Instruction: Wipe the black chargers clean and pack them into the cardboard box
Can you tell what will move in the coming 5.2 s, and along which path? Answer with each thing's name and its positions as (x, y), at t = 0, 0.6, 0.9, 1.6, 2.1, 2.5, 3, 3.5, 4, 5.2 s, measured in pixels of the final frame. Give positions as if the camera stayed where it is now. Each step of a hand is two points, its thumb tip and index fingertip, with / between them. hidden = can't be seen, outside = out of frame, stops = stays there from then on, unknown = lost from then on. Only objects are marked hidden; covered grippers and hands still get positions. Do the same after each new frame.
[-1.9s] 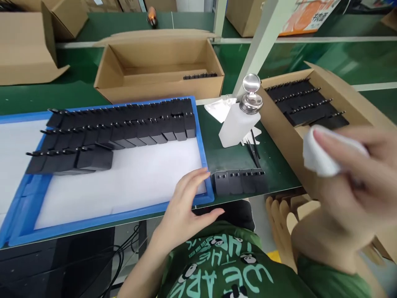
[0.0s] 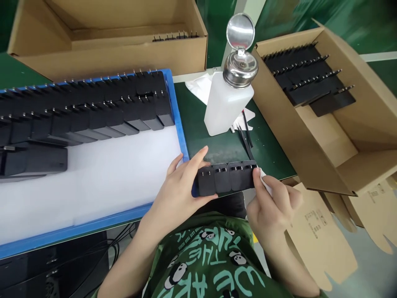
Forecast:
row of four black chargers: (227, 178) (231, 177) (229, 177) (228, 171) (229, 172) (228, 174) (231, 172) (231, 173) (235, 172) (229, 176)
white wiping cloth: (264, 179) (289, 160) (308, 145) (275, 154) (260, 159) (240, 157) (210, 160) (236, 155) (284, 145) (262, 141)
left hand: (214, 193)/(209, 146) (218, 199)/(218, 162) (246, 203)/(256, 194) (242, 195)/(253, 184) (244, 190)/(254, 185) (247, 192)/(253, 186) (245, 191)/(253, 186) (245, 190)/(254, 186) (245, 201)/(256, 188) (227, 190)/(223, 161)

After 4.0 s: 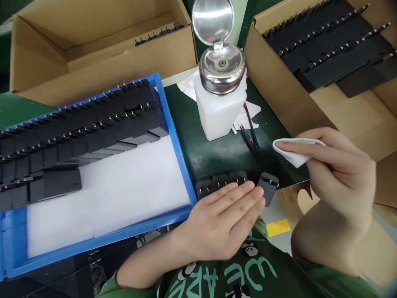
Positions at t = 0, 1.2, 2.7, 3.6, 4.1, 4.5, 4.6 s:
row of four black chargers: (236, 185) (230, 189) (207, 269) (232, 189) (230, 186) (229, 183) (228, 182)
white wiping cloth: (297, 151) (270, 143) (270, 143) (270, 143) (267, 141) (278, 143) (271, 158)
left hand: (249, 221)/(262, 207) (231, 202)/(224, 172) outside/(166, 204) (227, 202)/(224, 170) (239, 221)/(246, 207) (258, 213)/(270, 196) (258, 211)/(269, 196)
right hand: (307, 151)/(279, 145) (232, 199)/(235, 166) (269, 241)/(233, 203) (242, 210)/(246, 161) (273, 156)/(271, 137) (285, 152)/(277, 146) (283, 164)/(272, 159)

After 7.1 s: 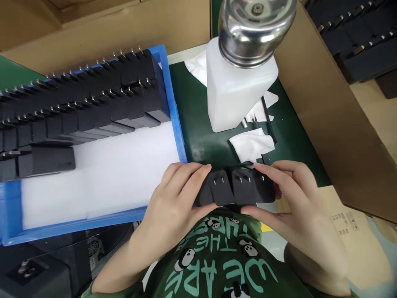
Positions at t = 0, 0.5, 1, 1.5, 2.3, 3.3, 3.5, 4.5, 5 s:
white wiping cloth: (252, 145) (252, 145) (244, 149) (235, 176) (244, 175) (249, 147) (239, 146) (325, 193) (238, 205)
left hand: (214, 197)/(211, 168) (240, 217)/(242, 209) (239, 208)/(247, 208) (239, 209)/(247, 208) (241, 204)/(248, 207) (242, 214)/(250, 211) (225, 221)/(220, 209) (243, 204)/(240, 166) (228, 188)/(238, 176)
right hand: (249, 205)/(256, 168) (276, 163)/(271, 140) (248, 157)/(247, 149) (230, 175)/(241, 174) (234, 176)/(233, 169) (262, 149)/(244, 138) (309, 175)/(282, 147) (305, 190)/(310, 188) (246, 218)/(233, 195)

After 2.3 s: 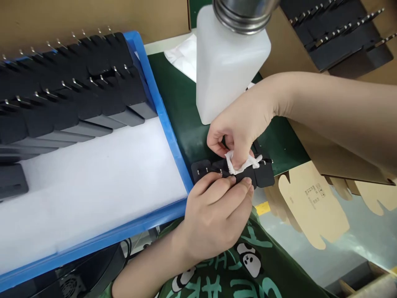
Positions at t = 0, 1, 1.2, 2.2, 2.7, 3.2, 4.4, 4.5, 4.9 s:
row of four black chargers: (233, 175) (232, 172) (236, 173) (241, 175) (237, 171) (239, 171) (240, 184) (236, 181) (241, 182)
white wiping cloth: (242, 162) (245, 133) (236, 132) (316, 162) (241, 192) (237, 170) (255, 103) stops
left hand: (245, 190)/(252, 192) (248, 200)/(254, 195) (234, 209)/(229, 198) (245, 191)/(238, 153) (229, 178)/(237, 164) (220, 177)/(232, 164) (234, 204)/(220, 151) (226, 201)/(216, 155) (230, 193)/(225, 157)
right hand: (233, 165)/(229, 159) (256, 133)/(237, 127) (303, 149)/(277, 127) (299, 165)/(306, 160) (251, 203)/(235, 183) (219, 213)/(232, 172) (305, 167)/(296, 128) (269, 193)/(270, 143) (247, 196)/(252, 146)

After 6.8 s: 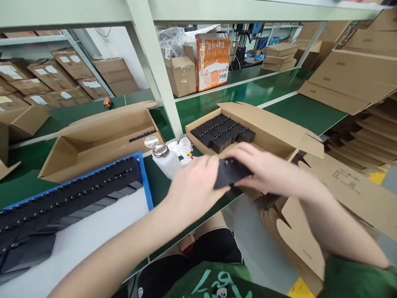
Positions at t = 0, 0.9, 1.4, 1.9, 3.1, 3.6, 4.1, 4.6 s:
row of four black chargers: (225, 173) (238, 144) (231, 147) stops
white wiping cloth: (187, 161) (187, 161) (187, 161) (187, 161) (187, 161) (187, 161) (187, 161) (192, 169)
row of four black chargers: (24, 253) (24, 253) (24, 253) (24, 253) outside (183, 207) stops
left hand: (224, 185)/(217, 167) (236, 154)/(231, 150) (200, 257)/(197, 249) (28, 268)/outside outside (176, 223)/(171, 204) (178, 227)/(168, 196) (181, 224)/(170, 197)
right hand: (236, 178)/(226, 161) (241, 155)/(243, 156) (225, 155)/(228, 158) (160, 259)/(133, 256) outside (188, 217)/(184, 203) (210, 182)/(209, 180) (190, 176)/(193, 170)

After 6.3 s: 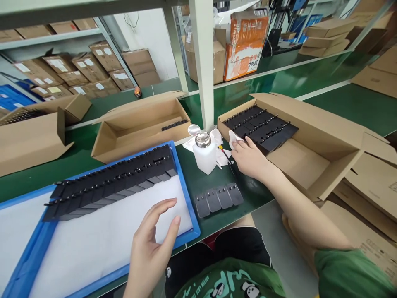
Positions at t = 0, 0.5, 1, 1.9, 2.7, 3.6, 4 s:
white wiping cloth: hidden hidden hidden (221, 141) (223, 205) (204, 200) (202, 199)
left hand: (176, 215)/(175, 204) (170, 222)/(171, 213) (153, 229)/(155, 222) (165, 233)/(167, 222) (210, 203)/(207, 178) (187, 181)/(191, 188) (185, 184)/(191, 188)
right hand: (238, 155)/(232, 154) (225, 155)/(228, 150) unknown

